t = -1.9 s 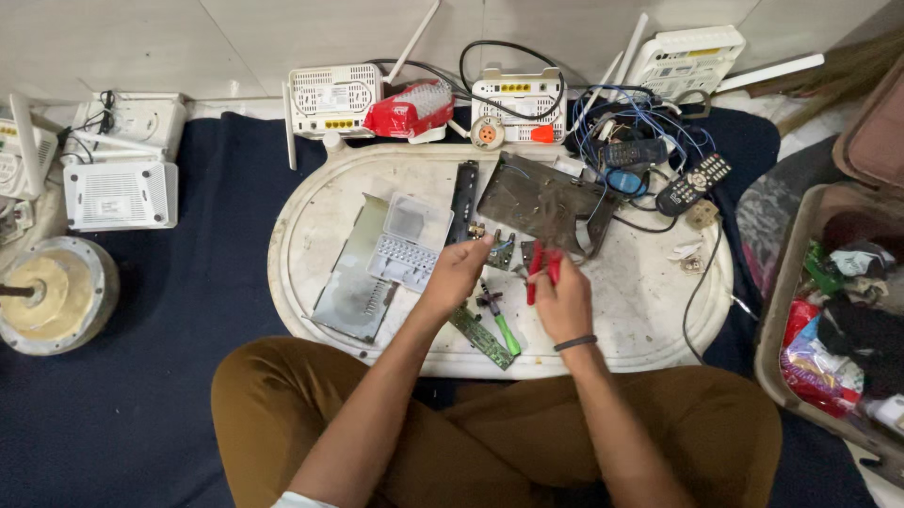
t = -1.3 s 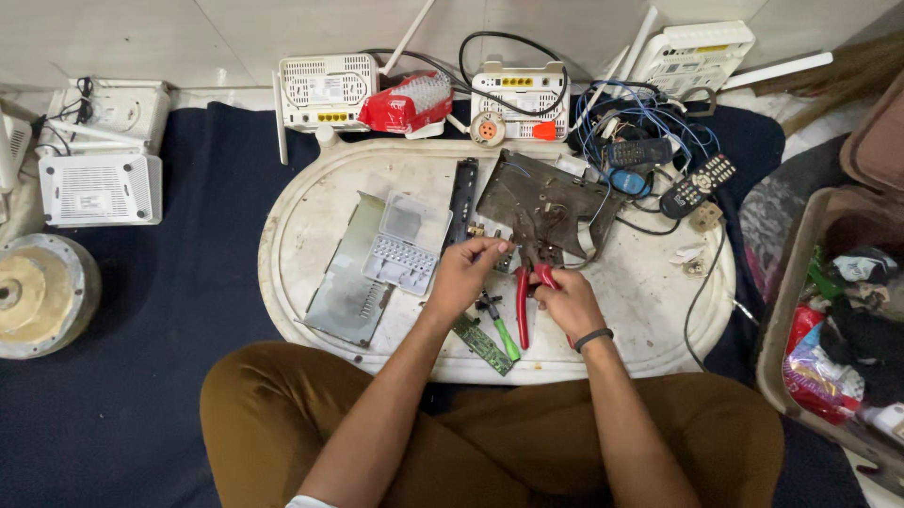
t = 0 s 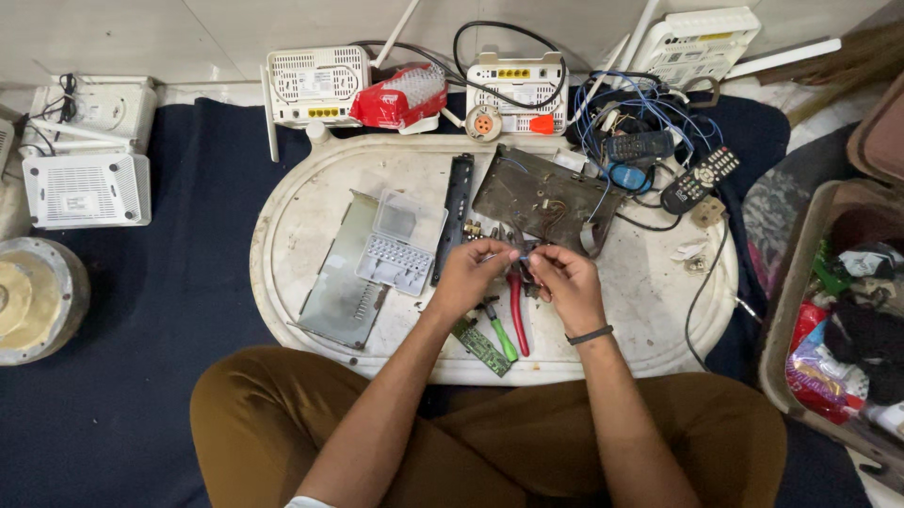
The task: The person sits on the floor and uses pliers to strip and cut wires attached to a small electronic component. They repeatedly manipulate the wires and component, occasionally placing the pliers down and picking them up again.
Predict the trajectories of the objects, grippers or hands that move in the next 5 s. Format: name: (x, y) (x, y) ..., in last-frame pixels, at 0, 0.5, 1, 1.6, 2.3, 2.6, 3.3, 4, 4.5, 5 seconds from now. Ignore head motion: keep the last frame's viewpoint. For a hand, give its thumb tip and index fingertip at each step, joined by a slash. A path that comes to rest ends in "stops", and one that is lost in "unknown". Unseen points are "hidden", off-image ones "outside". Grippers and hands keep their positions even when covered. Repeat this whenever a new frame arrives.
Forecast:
right hand: (536, 260)/(531, 256) (540, 261)/(528, 262) (530, 261)/(531, 260) (540, 256)/(546, 251) (537, 263)/(530, 257) (534, 263)/(533, 262) (531, 261)/(530, 257) (531, 260)/(527, 271) (530, 265)/(518, 271) (525, 266)/(533, 270)

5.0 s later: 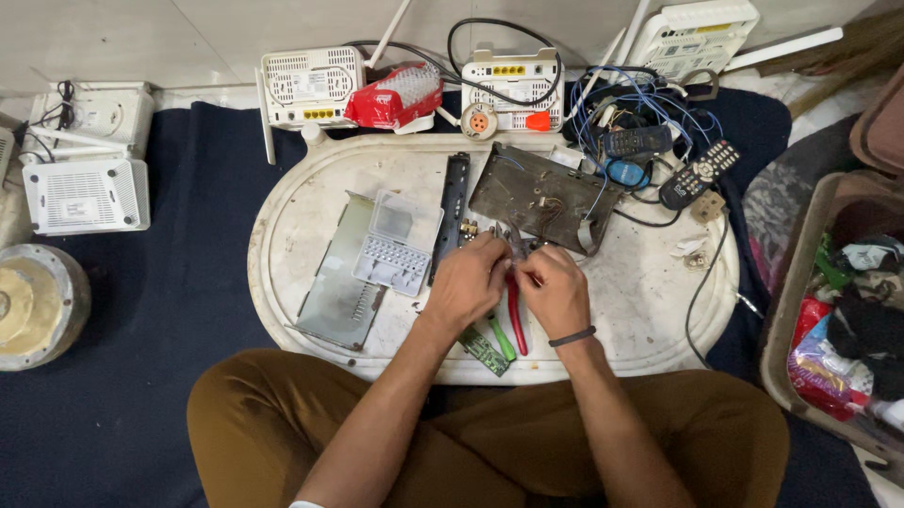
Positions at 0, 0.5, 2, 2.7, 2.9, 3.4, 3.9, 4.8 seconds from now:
small component with thin blue wires: (513, 262) (511, 252) (485, 267) (478, 285) (483, 286) (486, 286) (478, 285) (508, 262)
left hand: (503, 263)/(503, 258) (506, 252)/(510, 253) (461, 233)/(483, 231) (442, 234)/(443, 258) (438, 241)/(446, 260) (441, 242)/(450, 259) (454, 225)/(452, 249) (499, 268)/(499, 261)
right hand: (518, 266)/(527, 270) (520, 258)/(524, 251) (483, 287)/(490, 288) (477, 297)/(479, 308) (484, 292)/(486, 304) (487, 293)/(491, 303) (478, 301)/(482, 307) (519, 268)/(521, 258)

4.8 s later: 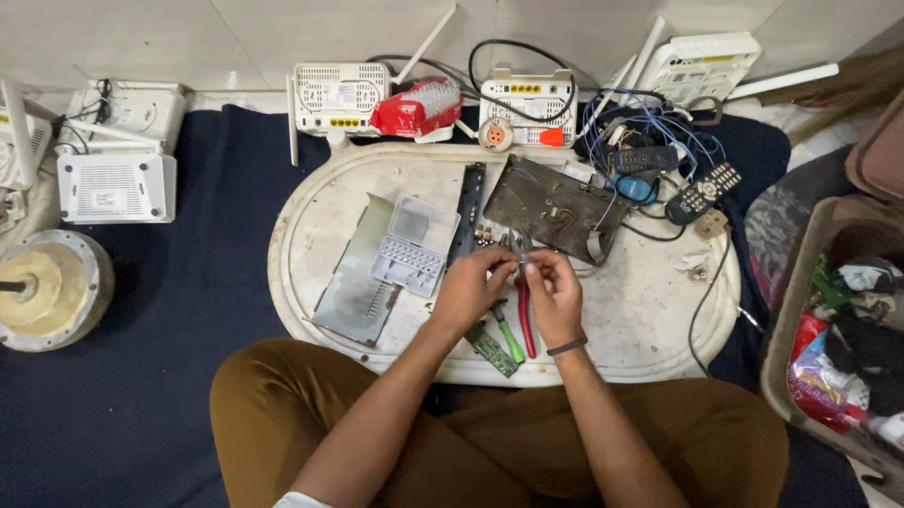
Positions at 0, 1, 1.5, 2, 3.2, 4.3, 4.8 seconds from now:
small component with thin blue wires: (521, 262) (528, 262) (534, 261) (532, 261) (521, 284) (516, 286) (514, 280)
left hand: (514, 267)/(513, 261) (522, 262)/(521, 259) (525, 266)/(529, 263) (523, 263)/(526, 260) (511, 287)/(513, 281) stops
right hand: (531, 270)/(533, 260) (531, 266)/(538, 265) (536, 267)/(542, 263) (540, 264)/(533, 260) (527, 292)/(528, 284) (522, 292)/(524, 280) (521, 285)/(523, 272)

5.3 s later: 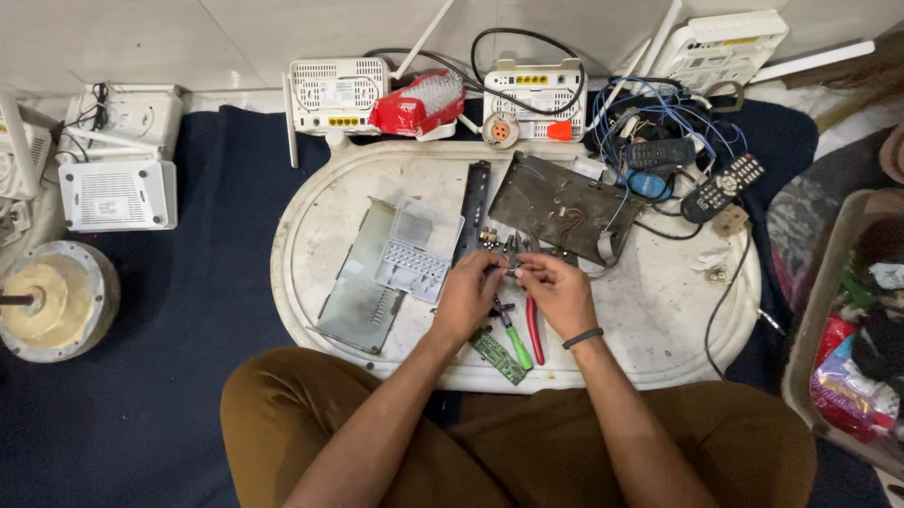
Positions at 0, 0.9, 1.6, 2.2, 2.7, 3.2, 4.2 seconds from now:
small component with thin blue wires: (511, 271) (508, 274) (510, 269) (510, 275) (505, 269) (483, 265) (505, 284)
left hand: (501, 273)/(500, 264) (499, 274)/(501, 272) (506, 275)/(505, 270) (502, 279)/(502, 272) (496, 274)/(494, 269) (482, 266)/(480, 265) (496, 288)/(499, 289)
right hand: (520, 275)/(521, 261) (515, 277)/(524, 276) (515, 270)/(521, 264) (523, 268)/(513, 275) (516, 271)/(510, 263) (500, 311)/(524, 298) (511, 281)/(505, 288)

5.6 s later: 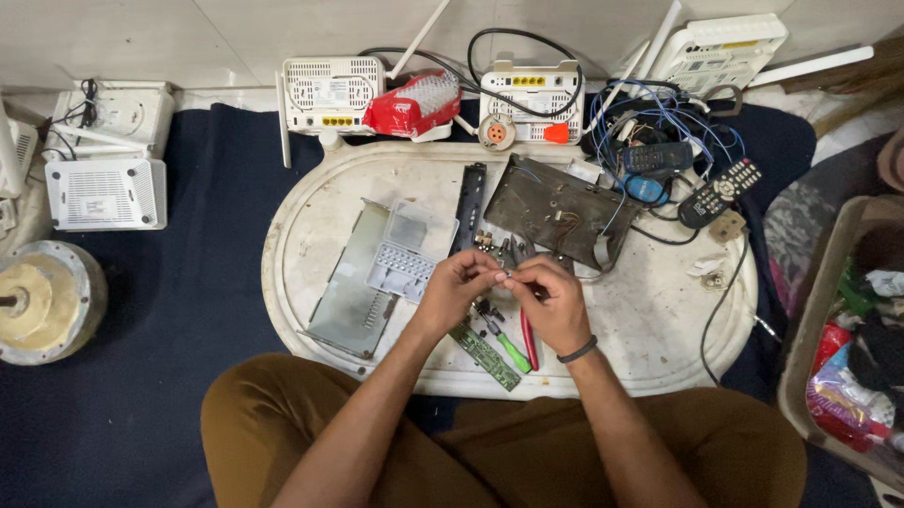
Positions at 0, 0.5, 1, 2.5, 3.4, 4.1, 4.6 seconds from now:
red-handled pliers: (528, 305) (528, 305) (528, 305) (505, 285) (502, 277) stops
small component with thin blue wires: (506, 275) (512, 272) (495, 268) (460, 252) (465, 246) (467, 239) (478, 238)
left hand: (498, 276)/(498, 273) (499, 274)/(505, 268) (490, 266)/(488, 263) (465, 246)/(461, 245) (464, 244)/(470, 246) (456, 236)/(467, 236) (472, 242)/(478, 240)
right hand: (506, 282)/(513, 280) (521, 275)/(519, 270) (512, 279)/(527, 265) (519, 323)/(502, 287) (509, 311)/(499, 285) (515, 276)/(528, 269) (493, 316)/(487, 282)

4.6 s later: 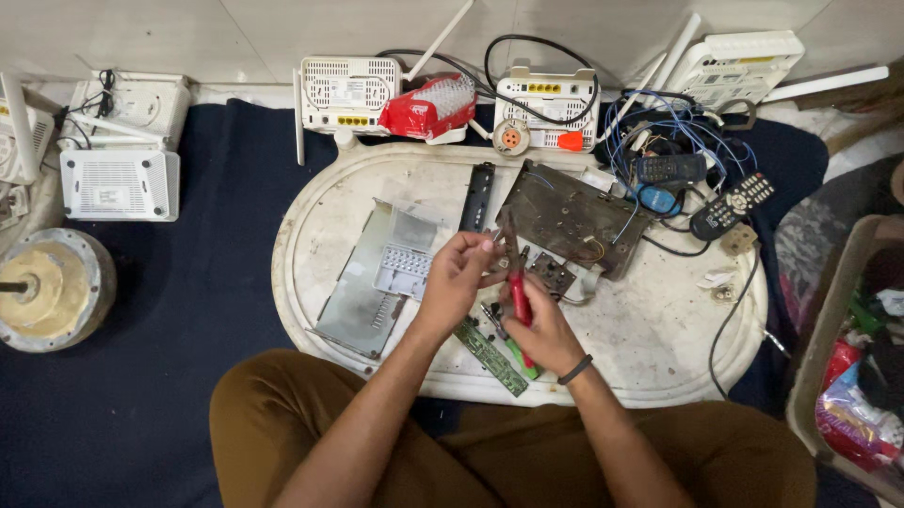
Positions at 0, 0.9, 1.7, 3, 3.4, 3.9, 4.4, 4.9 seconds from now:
small component with thin blue wires: (493, 240) (472, 250) (480, 256) (478, 258) (478, 259) (476, 258) (477, 260) (484, 258)
left hand: (487, 244)/(493, 242) (481, 245)/(475, 240) (489, 255)/(484, 244) (490, 257)/(484, 248) stops
right hand: (504, 319)/(499, 285) (518, 334)/(497, 306) (524, 331)/(505, 310) (526, 328)/(506, 315) (523, 328)/(509, 317) (523, 327)/(504, 315) (518, 321)/(511, 314) (507, 302)/(518, 296)

